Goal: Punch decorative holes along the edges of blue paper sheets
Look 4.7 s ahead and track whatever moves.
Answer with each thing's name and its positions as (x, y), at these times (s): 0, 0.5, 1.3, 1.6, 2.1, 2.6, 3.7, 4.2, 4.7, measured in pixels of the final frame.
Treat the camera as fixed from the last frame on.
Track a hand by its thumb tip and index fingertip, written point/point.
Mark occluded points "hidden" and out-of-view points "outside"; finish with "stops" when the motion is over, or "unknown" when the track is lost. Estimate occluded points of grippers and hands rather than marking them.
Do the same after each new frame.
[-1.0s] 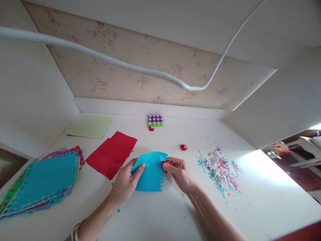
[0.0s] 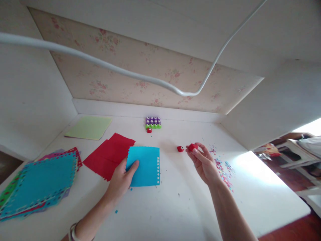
red craft punch: (192, 147) (190, 146) (185, 147) stops
red craft punch: (149, 131) (149, 131) (149, 131) (149, 131) (149, 131) (153, 133) (164, 158) (163, 161) (163, 162)
left hand: (138, 160)/(138, 156) (140, 161)/(140, 157) (141, 161)/(141, 157) (140, 161)/(141, 156) (139, 160)/(139, 158) (141, 161)/(139, 156) (142, 165)/(140, 161) (145, 167)/(144, 166) (145, 167)/(145, 165)
right hand: (194, 149)/(195, 143) (191, 150)/(188, 146) (185, 148)/(182, 149) (189, 149)/(182, 146) (157, 135)/(153, 129) (154, 136)/(153, 132) (166, 159)/(162, 155) (164, 163)/(162, 161) (164, 160)/(163, 164)

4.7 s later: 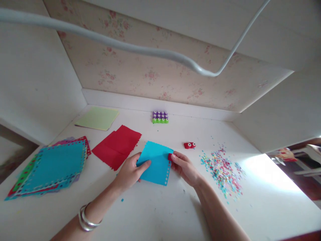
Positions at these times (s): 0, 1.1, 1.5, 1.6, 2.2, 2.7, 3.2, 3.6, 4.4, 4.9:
blue paper sheet: (155, 163) (155, 165) (156, 167) (156, 167) (154, 164) (155, 165) (156, 171) (155, 175) (154, 169) (154, 169)
red craft punch: (171, 157) (173, 157) (174, 156) (174, 157) (173, 157) (174, 160) (174, 160) (175, 162) (203, 141) (200, 145)
left hand: (152, 160)/(151, 158) (152, 161)/(152, 155) (153, 162)/(154, 155) (153, 162)/(153, 155) (150, 159)/(149, 155) (152, 161)/(153, 156) (155, 170)/(159, 162) (154, 168)/(157, 160) (153, 162)/(155, 155) (153, 163)/(155, 155)
right hand: (171, 155)/(170, 159) (169, 156)/(174, 162) (169, 156)/(175, 163) (169, 156)/(175, 163) (171, 157)/(169, 159) (173, 158)/(172, 163) (173, 154)/(174, 163) (173, 156)/(167, 154) (202, 142)/(203, 136) (201, 148)/(197, 145)

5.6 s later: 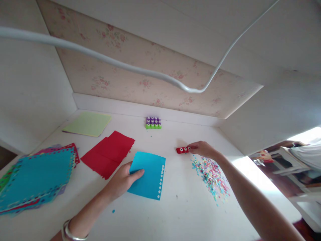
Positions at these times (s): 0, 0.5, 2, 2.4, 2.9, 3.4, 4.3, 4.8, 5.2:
blue paper sheet: (148, 175) (144, 168) (146, 169) (146, 171) (145, 171) (145, 172) (146, 171) (149, 174) (146, 205)
green craft punch: (160, 127) (160, 127) (165, 159) (166, 166) (163, 165) (163, 165) (164, 167) stops
left hand: (145, 169)/(148, 161) (142, 163)/(143, 156) (144, 164)/(144, 157) (145, 168)/(144, 161) (144, 167)/(143, 161) (144, 167)/(143, 160) (145, 167)/(144, 160) (147, 171)/(148, 162) (138, 165)/(143, 161)
right hand: (191, 150)/(187, 149) (168, 132)/(164, 126) (167, 159)/(164, 154) (166, 167)/(164, 164) (166, 164)/(165, 163) (165, 164)/(164, 163) (167, 164)/(166, 161) (166, 167)/(161, 161) (159, 187)/(155, 183)

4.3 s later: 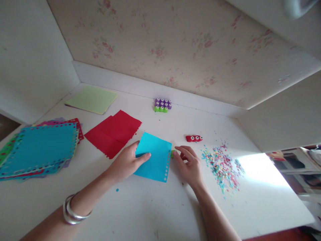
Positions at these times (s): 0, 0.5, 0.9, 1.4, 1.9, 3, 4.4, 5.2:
blue paper sheet: (153, 157) (156, 161) (152, 193) (151, 207) (160, 196) (158, 200) (159, 200) (152, 200)
left hand: (152, 152)/(151, 145) (155, 157)/(155, 147) (146, 151)/(151, 146) (156, 176)/(157, 172) (158, 169)/(156, 170) (161, 168)/(158, 173) (159, 167)/(157, 172) (154, 167)/(153, 161)
right hand: (176, 152)/(175, 149) (177, 156)/(172, 148) (167, 176)/(163, 171) (160, 178)/(156, 174) (162, 173)/(157, 172) (162, 170)/(159, 175) (159, 171)/(158, 174) (212, 158)/(208, 152)

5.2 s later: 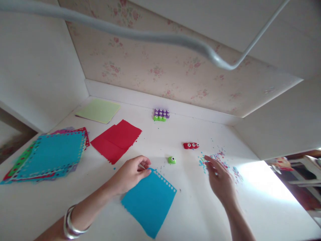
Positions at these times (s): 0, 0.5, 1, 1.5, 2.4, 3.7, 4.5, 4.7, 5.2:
blue paper sheet: (149, 202) (148, 199) (149, 201) (148, 203) (144, 204) (152, 179) (150, 178) stops
green craft punch: (172, 160) (171, 160) (166, 166) (161, 170) (162, 174) (167, 167) stops
left hand: (152, 171)/(151, 166) (152, 168)/(155, 164) (154, 168)/(156, 173) (154, 169)/(154, 178) (157, 170)/(156, 176) (160, 180)/(161, 165) stops
right hand: (207, 164)/(203, 158) (173, 160)/(171, 156) (168, 170)/(165, 163) (162, 176)/(159, 169) (162, 180)/(158, 172) (170, 164)/(174, 168) (165, 168)/(178, 170) (166, 168)/(181, 171) (165, 168)/(184, 178)

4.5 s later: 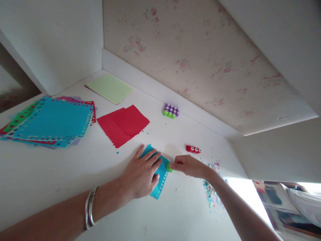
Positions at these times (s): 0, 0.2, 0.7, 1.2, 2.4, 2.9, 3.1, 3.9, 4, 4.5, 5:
blue paper sheet: (153, 171) (153, 171) (153, 170) (153, 169) (150, 168) (151, 167) (152, 167) (148, 166) stops
green craft punch: (170, 167) (169, 167) (170, 167) (172, 168) (171, 169) (183, 171) (192, 172) (208, 169) (211, 160) (201, 146) hidden
left hand: (160, 175)/(164, 161) (160, 175)/(165, 161) (160, 175)/(165, 161) (177, 178)/(179, 160) (159, 170)/(161, 156) (158, 166)/(162, 158) (157, 163)/(158, 153) (156, 168)/(165, 166) (155, 168)/(165, 166) (155, 168)/(165, 166) (156, 155)/(156, 145)
right hand: (169, 165)/(179, 170) (169, 165)/(183, 172) (168, 165)/(185, 179) (171, 168)/(184, 179) (174, 170)/(176, 169) (187, 175)/(183, 168) (196, 176)/(191, 169) (212, 174)/(208, 166) (215, 164)/(210, 157) (206, 147)/(199, 144) (195, 130)/(189, 124)

